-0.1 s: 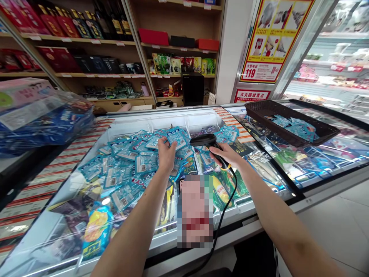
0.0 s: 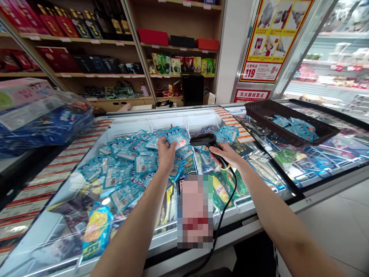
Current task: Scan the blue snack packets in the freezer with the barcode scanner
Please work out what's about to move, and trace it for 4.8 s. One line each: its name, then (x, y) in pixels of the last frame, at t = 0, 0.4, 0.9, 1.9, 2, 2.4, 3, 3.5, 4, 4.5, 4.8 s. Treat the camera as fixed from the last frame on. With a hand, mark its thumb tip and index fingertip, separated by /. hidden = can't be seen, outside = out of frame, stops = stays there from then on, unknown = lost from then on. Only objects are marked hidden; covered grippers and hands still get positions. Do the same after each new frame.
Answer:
black and yellow barcode scanner: (210, 145) (212, 142) (216, 140) (224, 134) (224, 134) (225, 133) (225, 133) (214, 140) (211, 144) (216, 141) (221, 138)
blue snack packet: (176, 140) (173, 137) (162, 140) hidden hidden hidden hidden hidden hidden hidden hidden
blue snack packet: hidden hidden hidden (208, 147) (208, 147) (208, 145) (193, 134) (178, 138) (177, 138) (176, 137) (171, 137)
left hand: (176, 141)/(168, 137) (177, 140)/(165, 132) (169, 142)/(162, 133) (202, 143)/(203, 138) (205, 141)/(205, 135) (218, 141)/(218, 133) (194, 134)/(188, 132) (176, 139)/(170, 138) (177, 138)/(170, 138) (177, 139)/(169, 135) (172, 142)/(162, 129)
right hand: (211, 149)/(214, 156) (212, 145)/(215, 153) (215, 141)/(217, 150) (222, 133)/(223, 140) (222, 133)/(223, 142) (224, 131)/(223, 142) (222, 132)/(222, 141) (214, 143)/(217, 151) (210, 148)/(212, 156) (214, 140)/(217, 150) (219, 136)/(220, 142)

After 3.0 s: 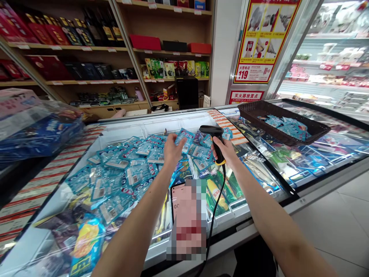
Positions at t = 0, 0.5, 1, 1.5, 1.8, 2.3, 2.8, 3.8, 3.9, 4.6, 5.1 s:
black and yellow barcode scanner: (216, 138) (205, 145) (201, 150) (207, 146) (212, 142) (212, 141) (212, 141) (204, 148) (203, 148) (201, 151) (199, 154)
blue snack packet: (184, 140) (168, 145) (166, 145) (165, 144) (159, 145) (163, 147) (163, 147) hidden hidden hidden hidden
blue snack packet: (201, 152) (201, 152) (201, 152) (201, 152) (201, 152) (201, 152) (196, 155) (170, 149) (170, 150) (170, 149) (168, 151)
left hand: (186, 139)/(180, 138) (168, 145)/(161, 145) (168, 145)/(161, 145) (168, 145)/(160, 142) (163, 149)/(152, 136) (174, 150)/(175, 142) (204, 155)/(206, 148) (169, 149)/(161, 146) stops
right hand: (213, 137)/(214, 146) (204, 148)/(208, 156) (201, 154)/(204, 162) (205, 146)/(208, 155) (210, 141)/(211, 147) (210, 140)/(210, 147) (209, 139)/(211, 149) (203, 149)/(207, 157) (202, 150)/(206, 159) (200, 155)/(204, 160) (198, 160)/(202, 167)

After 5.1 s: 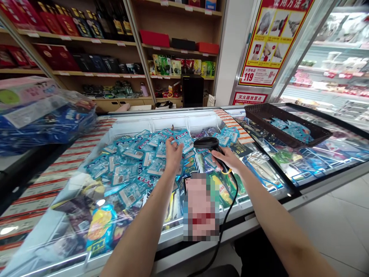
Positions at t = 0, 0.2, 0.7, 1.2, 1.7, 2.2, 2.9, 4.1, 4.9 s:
black and yellow barcode scanner: (213, 148) (214, 148) (220, 144) (222, 139) (223, 139) (223, 140) (220, 142) (223, 139) (231, 138)
blue snack packet: hidden hidden (202, 144) (202, 144) (205, 145) (202, 147) (194, 142) (189, 140) (185, 140)
left hand: (183, 144)/(175, 139) (184, 143)/(175, 139) (177, 145)/(169, 132) (198, 149)/(200, 140) (205, 151)/(205, 143) (203, 151)/(198, 138) (193, 145)/(186, 135) (188, 143)/(183, 131) (218, 157)/(213, 149)
right hand: (213, 153)/(215, 160) (213, 153)/(215, 160) (219, 144)/(219, 149) (222, 138)/(221, 145) (222, 138)/(221, 145) (221, 139)/(221, 148) (219, 144)/(219, 150) (222, 140)/(223, 148) (227, 135)/(228, 143)

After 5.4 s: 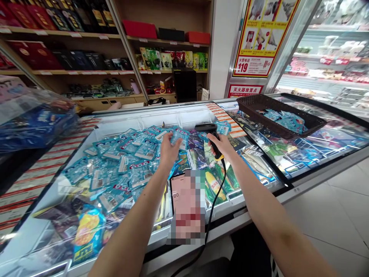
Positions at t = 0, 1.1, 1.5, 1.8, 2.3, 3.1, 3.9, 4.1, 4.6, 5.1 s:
black and yellow barcode scanner: (212, 135) (201, 142) (201, 142) (203, 139) (213, 134) (219, 131) (220, 131) (217, 131) (208, 140) (208, 142)
blue snack packet: (180, 139) (171, 137) (171, 137) (171, 137) (157, 137) (156, 140) (156, 140) (156, 140) hidden hidden
blue snack packet: hidden hidden hidden hidden (206, 135) (206, 135) (208, 135) (199, 137) (179, 139) (180, 140)
left hand: (181, 139)/(175, 135) (172, 137)/(165, 135) (172, 137)/(166, 135) (172, 138)/(166, 136) (161, 138)/(155, 133) (192, 145)/(193, 136) (212, 139)/(203, 131) (198, 141)/(190, 127) (178, 138)/(175, 129) (178, 138)/(176, 128)
right hand: (208, 134)/(210, 144) (200, 146)/(204, 152) (200, 147)/(204, 151) (202, 143)/(205, 150) (210, 133)/(212, 139) (219, 128)/(216, 134) (219, 127)/(217, 134) (217, 129)/(215, 136) (208, 143)/(211, 151) (208, 145)/(212, 153)

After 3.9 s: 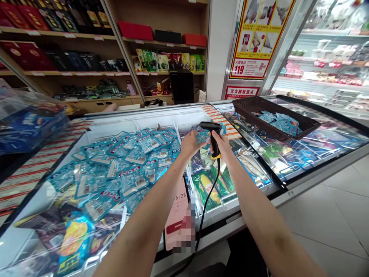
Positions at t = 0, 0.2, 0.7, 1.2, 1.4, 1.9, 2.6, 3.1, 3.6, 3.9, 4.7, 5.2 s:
black and yellow barcode scanner: (214, 134) (211, 134) (200, 144) (200, 146) (204, 142) (212, 137) (215, 133) (215, 134) (213, 135) (211, 134) (198, 142) (197, 143)
blue snack packet: (202, 138) (192, 140) (172, 143) (172, 143) (173, 143) (166, 145) hidden hidden hidden hidden hidden hidden
blue snack packet: hidden hidden hidden hidden hidden (204, 140) (204, 140) (204, 140) (202, 143) (189, 141) (168, 134) (168, 135)
left hand: (206, 142)/(197, 134) (192, 144)/(184, 130) (171, 142)/(168, 133) (171, 142)/(169, 132) (171, 142)/(168, 131) (170, 145)/(174, 138) (206, 148)/(206, 135) (190, 144)/(202, 135) (199, 150)/(198, 138) (185, 139)/(182, 140) (169, 139)/(164, 140) (169, 139)/(164, 141)
right hand: (213, 131)/(211, 137) (210, 132)/(209, 139) (200, 147)/(204, 155) (200, 149)/(204, 157) (202, 144)/(206, 151) (210, 134)/(212, 142) (213, 130)/(214, 138) (212, 131)/(212, 138) (210, 132)/(212, 140) (208, 133)/(209, 140) (197, 146)/(201, 154) (196, 146)/(200, 154)

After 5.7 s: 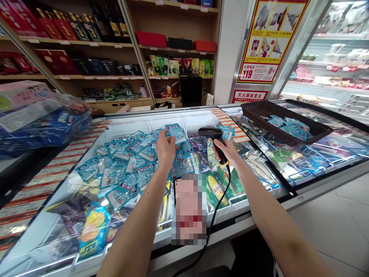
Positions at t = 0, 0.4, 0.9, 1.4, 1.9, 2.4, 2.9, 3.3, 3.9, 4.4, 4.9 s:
black and yellow barcode scanner: (216, 139) (223, 137) (241, 137) (249, 131) (245, 129) (237, 135) (225, 141) (224, 141) (215, 149) (213, 150) (215, 147)
blue snack packet: hidden hidden (218, 139) (218, 139) (225, 134) (212, 146) (200, 152) (194, 154) (187, 146) (185, 145) (185, 142)
blue snack packet: (227, 133) (227, 133) (227, 133) (227, 133) (233, 130) (227, 139) (217, 146) (209, 151) stops
left hand: (175, 137)/(170, 132) (192, 155)/(192, 142) (187, 151)/(189, 147) (221, 138)/(218, 128) (235, 134)/(231, 127) (225, 145)/(220, 138) (206, 160)/(200, 147) (196, 153)/(188, 146) (184, 145)/(177, 142) (182, 144)/(174, 142) (182, 143)/(175, 137)
right hand: (214, 140)/(216, 148) (221, 136)/(221, 143) (242, 136)/(240, 143) (249, 128)/(246, 136) (244, 128)/(241, 135) (237, 134)/(235, 143) (223, 140)/(224, 149) (223, 139)/(223, 147) (216, 152)/(218, 160) (213, 155)/(216, 161) (216, 151)/(217, 158)

